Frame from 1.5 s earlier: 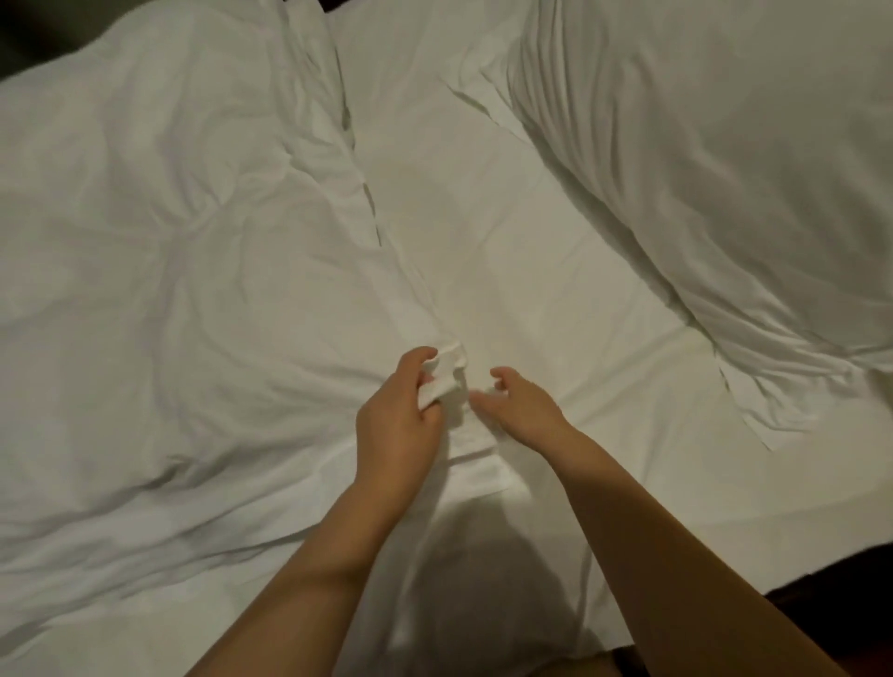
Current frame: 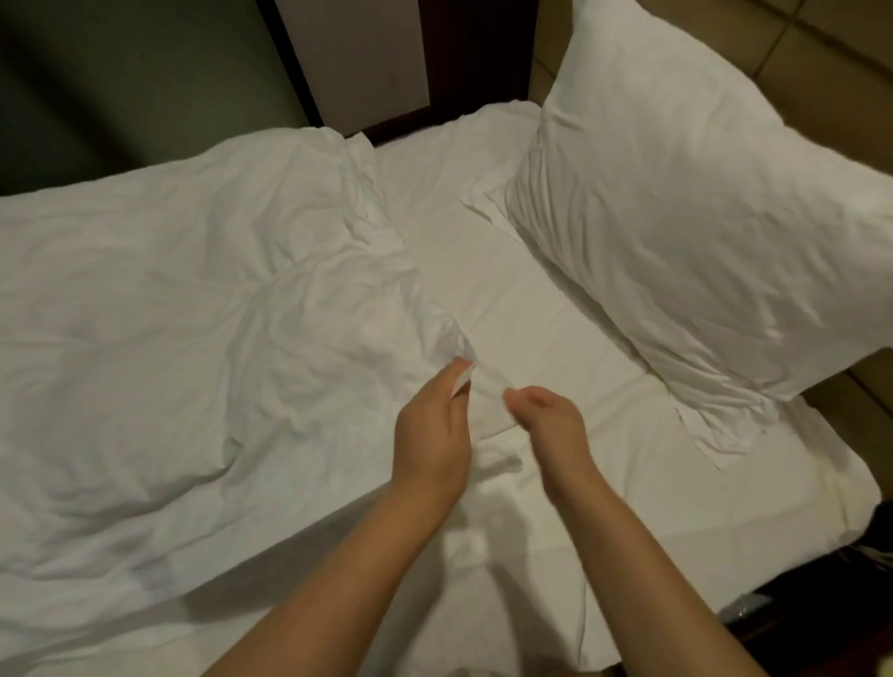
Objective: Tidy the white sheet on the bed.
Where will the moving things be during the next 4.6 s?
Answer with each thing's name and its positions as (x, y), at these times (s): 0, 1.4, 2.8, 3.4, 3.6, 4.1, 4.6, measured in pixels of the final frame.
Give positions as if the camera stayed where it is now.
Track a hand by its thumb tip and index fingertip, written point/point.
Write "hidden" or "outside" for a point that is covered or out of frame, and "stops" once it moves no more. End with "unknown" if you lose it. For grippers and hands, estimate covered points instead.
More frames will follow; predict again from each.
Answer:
white folded duvet sheet: (195, 363) (267, 349) (277, 386) (259, 388) (220, 395) (252, 392) (280, 358)
left hand: (456, 379)/(466, 355) (451, 415)/(459, 411) (493, 502)/(515, 478) (445, 407)/(453, 419) (461, 441)/(467, 449) (470, 506)/(479, 477) (494, 449)/(491, 441)
right hand: (497, 392)/(502, 414) (498, 428)/(492, 429) (510, 463)/(488, 478) (515, 456)/(511, 486) (523, 463)/(518, 498) (499, 466)/(485, 478) (510, 484)/(512, 489)

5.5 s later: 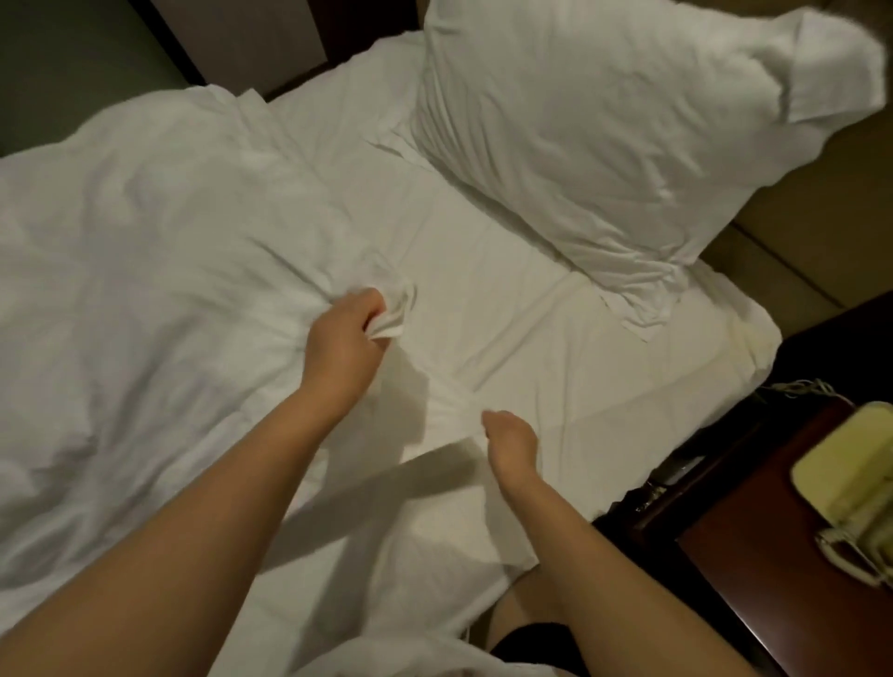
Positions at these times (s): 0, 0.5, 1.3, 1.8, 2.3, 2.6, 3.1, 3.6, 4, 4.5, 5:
white folded duvet sheet: (154, 314) (121, 346) outside (51, 348) (144, 340) (137, 299) (204, 331) (169, 355) (254, 323) stops
left hand: (382, 318)/(375, 330) (418, 403)/(419, 397) (304, 346)/(250, 278) (398, 376)/(341, 311) (457, 413)/(433, 372) (327, 282)/(325, 268) (470, 399)/(454, 362) (394, 490)/(382, 449) (218, 625)/(200, 578) outside outside
right hand: (480, 403)/(472, 424) (436, 401)/(419, 411) (275, 267)/(270, 274) (424, 296)/(426, 305) (493, 376)/(502, 387) (468, 271)/(471, 277) (546, 374)/(545, 387) (495, 443)/(509, 453) (334, 517)/(328, 530) (99, 634)/(109, 632) outside

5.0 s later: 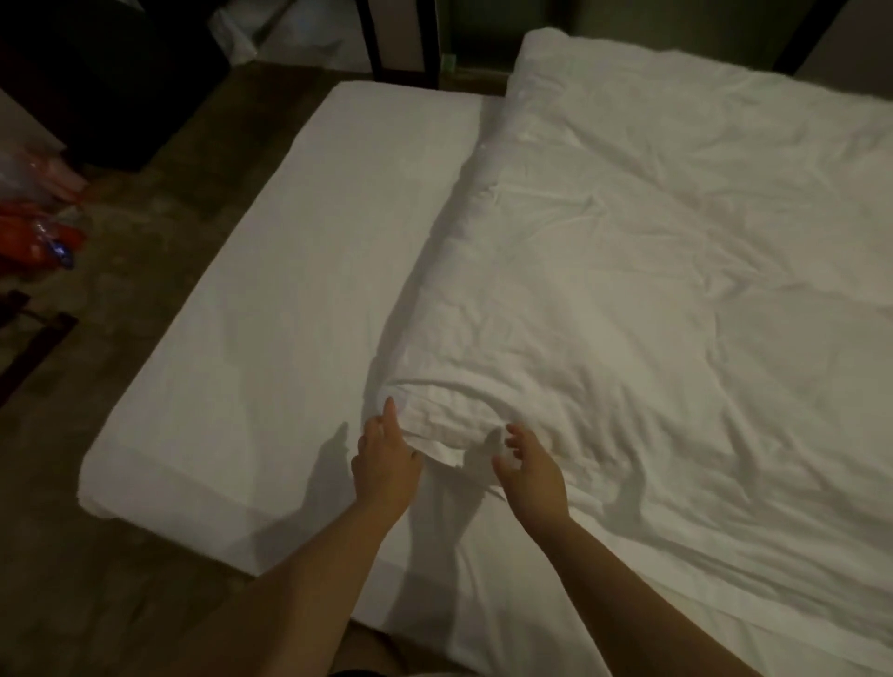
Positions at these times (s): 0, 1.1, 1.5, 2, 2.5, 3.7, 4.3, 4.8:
white folded duvet sheet: (684, 307) (573, 301) (598, 287) (551, 321) (500, 320) (539, 338) (535, 339) (500, 345)
left hand: (417, 446)/(384, 397) (344, 367)/(355, 368) (394, 401)/(393, 383) (365, 402)/(372, 382) (328, 389)/(328, 397) (342, 405)/(331, 389) (344, 412)/(351, 397) (323, 431)/(325, 444)
right hand: (495, 457)/(505, 424) (401, 377)/(406, 349) (446, 382)/(442, 367) (393, 464)/(398, 475) (369, 425)/(378, 429) (397, 473)/(416, 455) (390, 429)/(390, 435) (380, 452)/(360, 474)

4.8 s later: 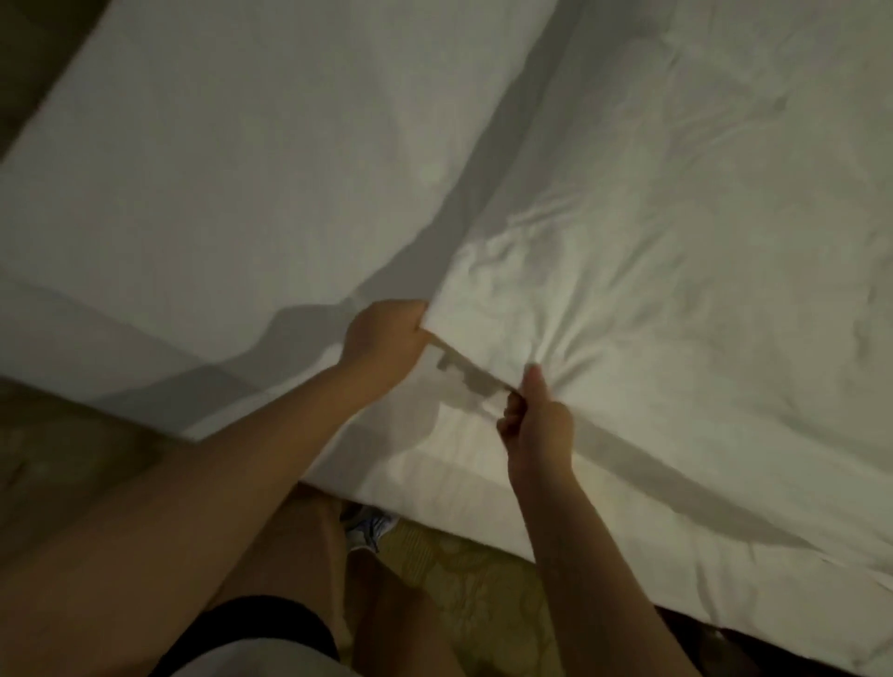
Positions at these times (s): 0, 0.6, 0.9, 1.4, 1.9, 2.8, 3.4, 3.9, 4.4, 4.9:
white folded duvet sheet: (712, 251) (693, 303) (709, 296) (766, 270) (733, 258) (798, 279) (848, 325) (723, 247) stops
left hand: (427, 316)/(414, 331) (419, 343)/(408, 373) (426, 343)/(420, 372) (413, 340)/(402, 344) (402, 338)/(394, 360) (423, 352)/(388, 386) (397, 352)/(394, 351) (530, 443)/(571, 405) (702, 503)/(691, 488) (804, 511)/(775, 506)
right hand: (523, 360)/(515, 389) (480, 401)/(481, 394) (500, 345)/(481, 348) (494, 390)/(491, 385) (465, 368)/(477, 358) (436, 368)/(422, 360) (396, 368)/(383, 355) (609, 491)/(600, 474) (809, 575)/(777, 557) outside/(874, 578)

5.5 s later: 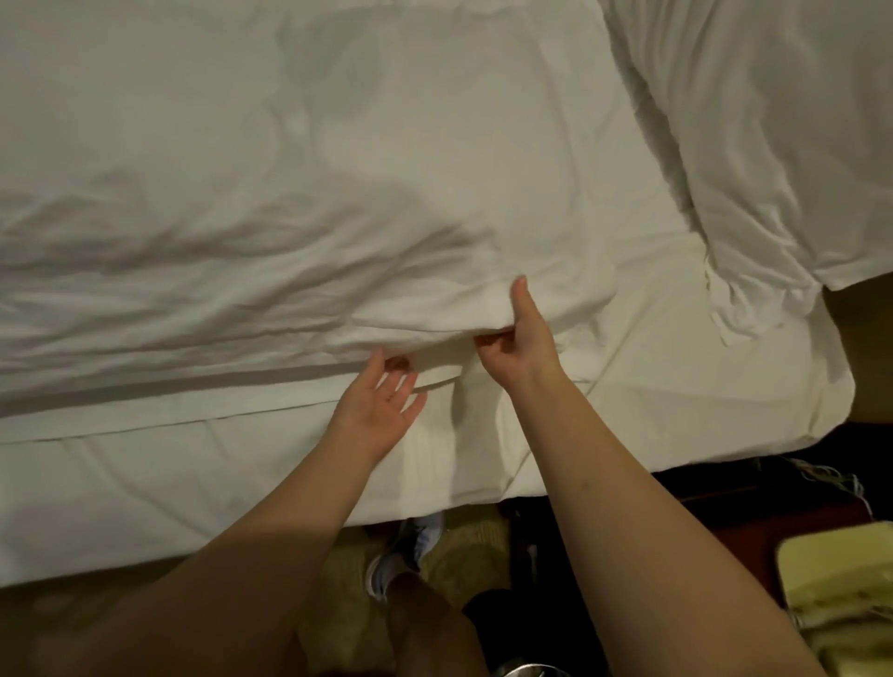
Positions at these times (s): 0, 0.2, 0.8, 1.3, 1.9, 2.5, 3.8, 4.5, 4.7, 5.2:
white folded duvet sheet: (272, 140) (277, 145) (281, 166) (265, 175) (271, 169) (252, 156) (147, 159) (140, 157) (104, 164) (98, 204)
left hand: (388, 349)/(400, 348) (401, 384)/(410, 385) (409, 365)/(413, 364) (366, 352)/(380, 345) (277, 339)/(305, 343) (202, 296)/(201, 293) outside outside outside outside
right hand: (508, 270)/(490, 278) (514, 284)/(503, 287) (511, 362)/(508, 356) (400, 373)/(401, 368) (340, 391)/(337, 392) (301, 402)/(282, 419) (49, 433)/(21, 455) outside outside outside

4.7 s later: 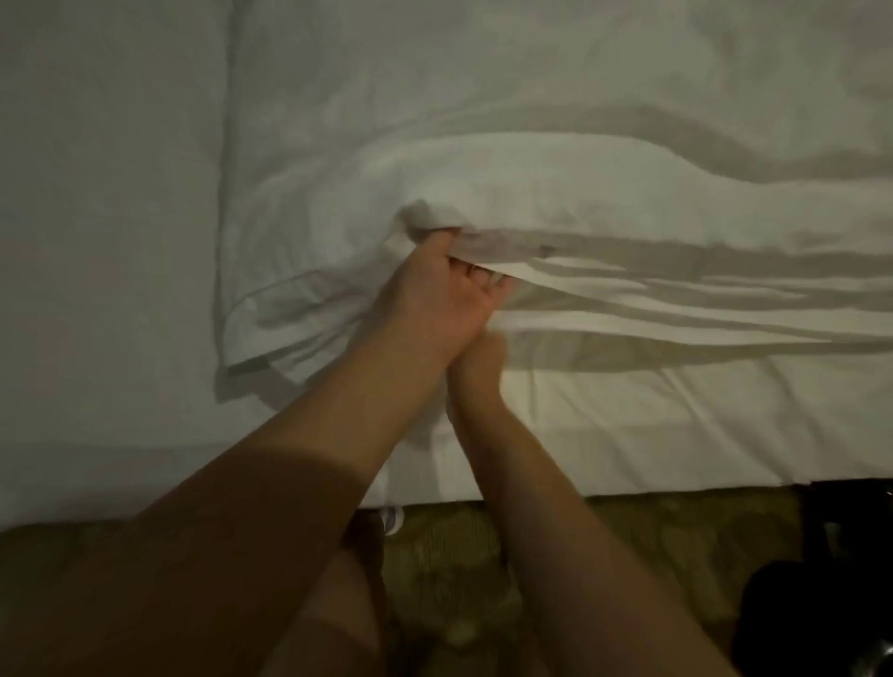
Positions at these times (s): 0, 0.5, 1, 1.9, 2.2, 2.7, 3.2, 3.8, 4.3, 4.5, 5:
white folded duvet sheet: (586, 105) (588, 143) (549, 143) (523, 136) (509, 122) outside outside outside outside outside outside
left hand: (472, 226)/(491, 216) (372, 359)/(366, 350) (253, 374)/(257, 378) (241, 383)/(231, 397) (162, 389)/(177, 420) (383, 416)/(398, 446) (876, 435)/(835, 452) outside outside outside outside
right hand: (449, 336)/(439, 334) (389, 339)/(374, 351) (327, 371)/(304, 395) (266, 389)/(263, 410) (262, 370)/(244, 393) (406, 420)/(414, 396) outside outside outside outside outside

